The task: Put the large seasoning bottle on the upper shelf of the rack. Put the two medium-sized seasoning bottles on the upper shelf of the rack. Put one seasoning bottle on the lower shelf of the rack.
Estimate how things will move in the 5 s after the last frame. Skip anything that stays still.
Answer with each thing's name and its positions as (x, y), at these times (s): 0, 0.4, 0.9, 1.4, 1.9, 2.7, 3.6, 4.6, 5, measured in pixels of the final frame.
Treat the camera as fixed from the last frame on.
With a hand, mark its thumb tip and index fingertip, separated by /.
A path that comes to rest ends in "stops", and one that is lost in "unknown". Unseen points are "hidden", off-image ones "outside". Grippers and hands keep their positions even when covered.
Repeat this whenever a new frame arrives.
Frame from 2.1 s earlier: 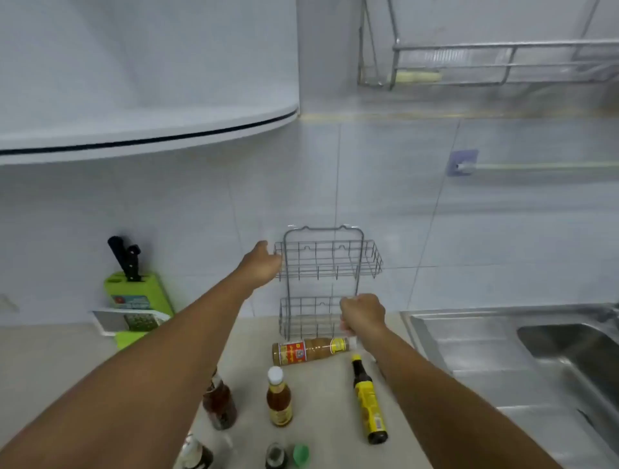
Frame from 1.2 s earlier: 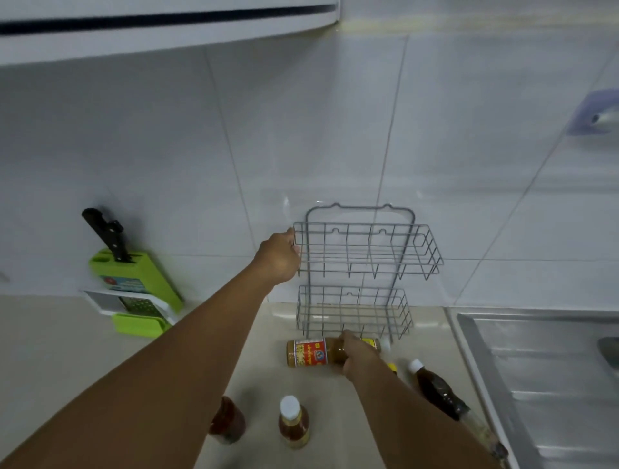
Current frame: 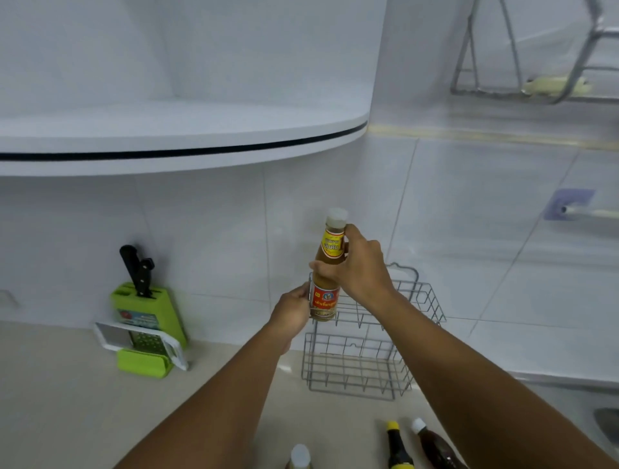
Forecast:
yellow-capped Maggi bottle: (399, 455) (399, 455) (399, 455) outside outside (376, 251) (360, 285) (352, 284) (352, 284)
white-capped dark fish sauce bottle: (438, 451) (438, 451) (438, 451) outside outside (428, 263) (390, 285) (378, 289) (378, 289)
left hand: (307, 294)/(315, 282) (307, 293)/(322, 290) (367, 349)/(358, 349) (416, 468)/(399, 456) outside/(402, 465) (414, 263)/(386, 239) (374, 271)/(362, 270) (287, 333)/(306, 332) (177, 428)/(212, 408)
right hand: (311, 263)/(334, 233) (306, 271)/(329, 246) (381, 299)/(387, 286) outside/(455, 450) outside/(464, 464) (405, 275)/(419, 246) (380, 298)/(384, 269) (359, 327)/(374, 303) outside/(217, 409)

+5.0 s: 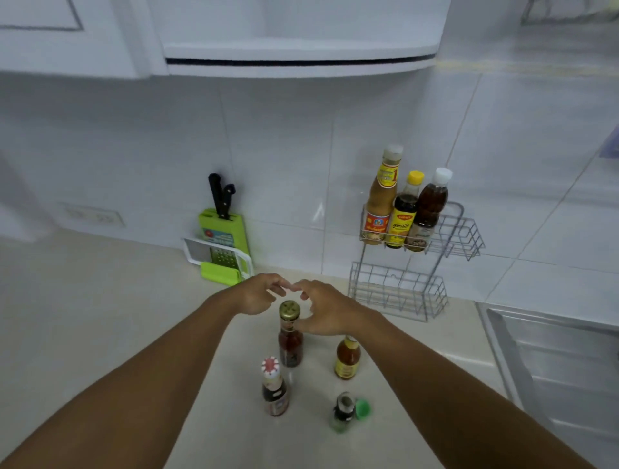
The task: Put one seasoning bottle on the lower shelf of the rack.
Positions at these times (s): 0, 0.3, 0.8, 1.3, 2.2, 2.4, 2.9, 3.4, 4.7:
gold-capped red sauce bottle: (290, 337) (289, 337) (284, 295) (316, 274) (377, 246) (384, 227) (382, 248) (375, 254) (376, 250)
left hand: (261, 304)/(284, 296) (274, 348)/(286, 324) (297, 315)/(300, 298) (327, 297)/(335, 282) (397, 269)/(391, 243) (395, 257)/(387, 224) (368, 276)/(357, 252) (345, 273)/(343, 266) (334, 287)/(339, 279)
right hand: (293, 324)/(292, 291) (284, 326)/(282, 310) (285, 271)/(294, 263) (354, 208)/(350, 226) (403, 174)/(405, 202) (403, 166)/(406, 192) (379, 259)/(384, 245) (369, 275)/(374, 261) (369, 272)/(376, 257)

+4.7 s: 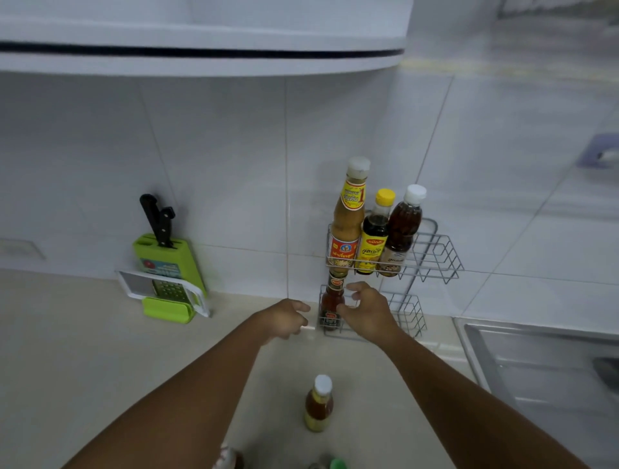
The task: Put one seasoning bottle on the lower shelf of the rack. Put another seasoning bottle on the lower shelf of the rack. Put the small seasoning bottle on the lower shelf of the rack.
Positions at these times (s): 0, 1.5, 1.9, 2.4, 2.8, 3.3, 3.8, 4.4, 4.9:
white-capped chili sauce bottle with yellow label: (319, 405) (372, 303) (365, 331) (386, 300) (399, 304) (368, 302) (359, 303) (363, 308) (363, 308)
left hand: (300, 325)/(307, 313) (368, 332)/(368, 290) (382, 355)/(387, 317) (399, 335)/(385, 275) (324, 328)/(322, 319) (340, 312)/(337, 306) (328, 320)/(328, 307) (320, 328)/(318, 312) outside/(322, 427)
right hand: (340, 306)/(348, 286) (409, 263)/(411, 286) (414, 253)/(402, 274) (376, 273)/(374, 280) (390, 293)/(401, 290) (361, 312)/(368, 294) (353, 299)/(361, 293) (362, 317)/(369, 293) (363, 460)/(345, 425)

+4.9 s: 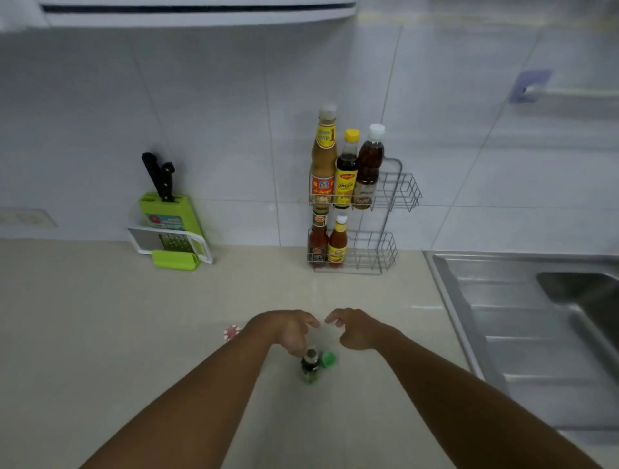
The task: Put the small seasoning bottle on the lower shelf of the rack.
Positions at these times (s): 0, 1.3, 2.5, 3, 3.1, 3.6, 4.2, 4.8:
small green-labelled seasoning bottle: (310, 366) (343, 286) (342, 261) (354, 243) (365, 225) (360, 232) (363, 240) (355, 250)
green bottle cap: (328, 360) (359, 267) hidden hidden hidden (375, 213) (375, 230) (357, 236)
left hand: (299, 357)/(313, 326) (356, 301)/(356, 287) (362, 264)/(358, 262) (380, 245)/(374, 239) (377, 234)/(369, 218) (366, 258)/(342, 230) (322, 250)/(309, 242) (318, 257)/(315, 245)
right hand: (346, 346)/(331, 327) (367, 279)/(350, 259) (349, 208)/(381, 232) (370, 184)/(363, 202) (370, 183)/(372, 205) (359, 223)/(369, 225) (361, 236)/(370, 236) (348, 247)/(357, 243)

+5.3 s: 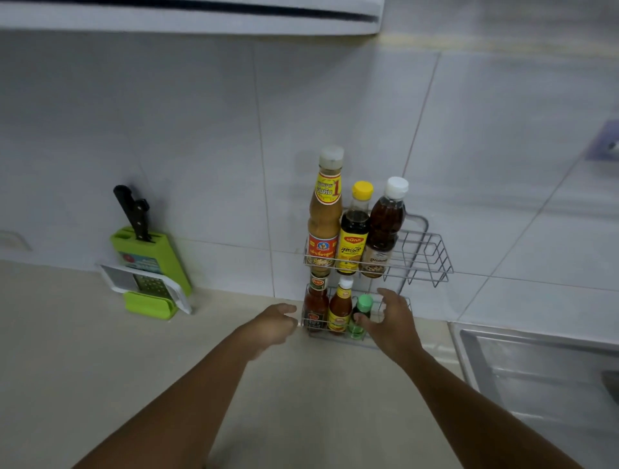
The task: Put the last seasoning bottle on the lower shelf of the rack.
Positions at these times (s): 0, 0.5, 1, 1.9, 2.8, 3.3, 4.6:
dark sauce bottle with red-and-white cap: outside outside outside (287, 451) (439, 400) (427, 310) (389, 308)
left hand: (293, 328)/(294, 311) (148, 418)/(177, 398) outside (321, 415)/(319, 366) (423, 412)/(383, 334) (308, 328)/(293, 306) (311, 327)/(309, 310)
right hand: (356, 318)/(378, 292) (257, 424)/(241, 401) outside (372, 300)/(364, 332) (406, 315)/(416, 332) (399, 314)/(406, 312) (376, 318)/(384, 306)

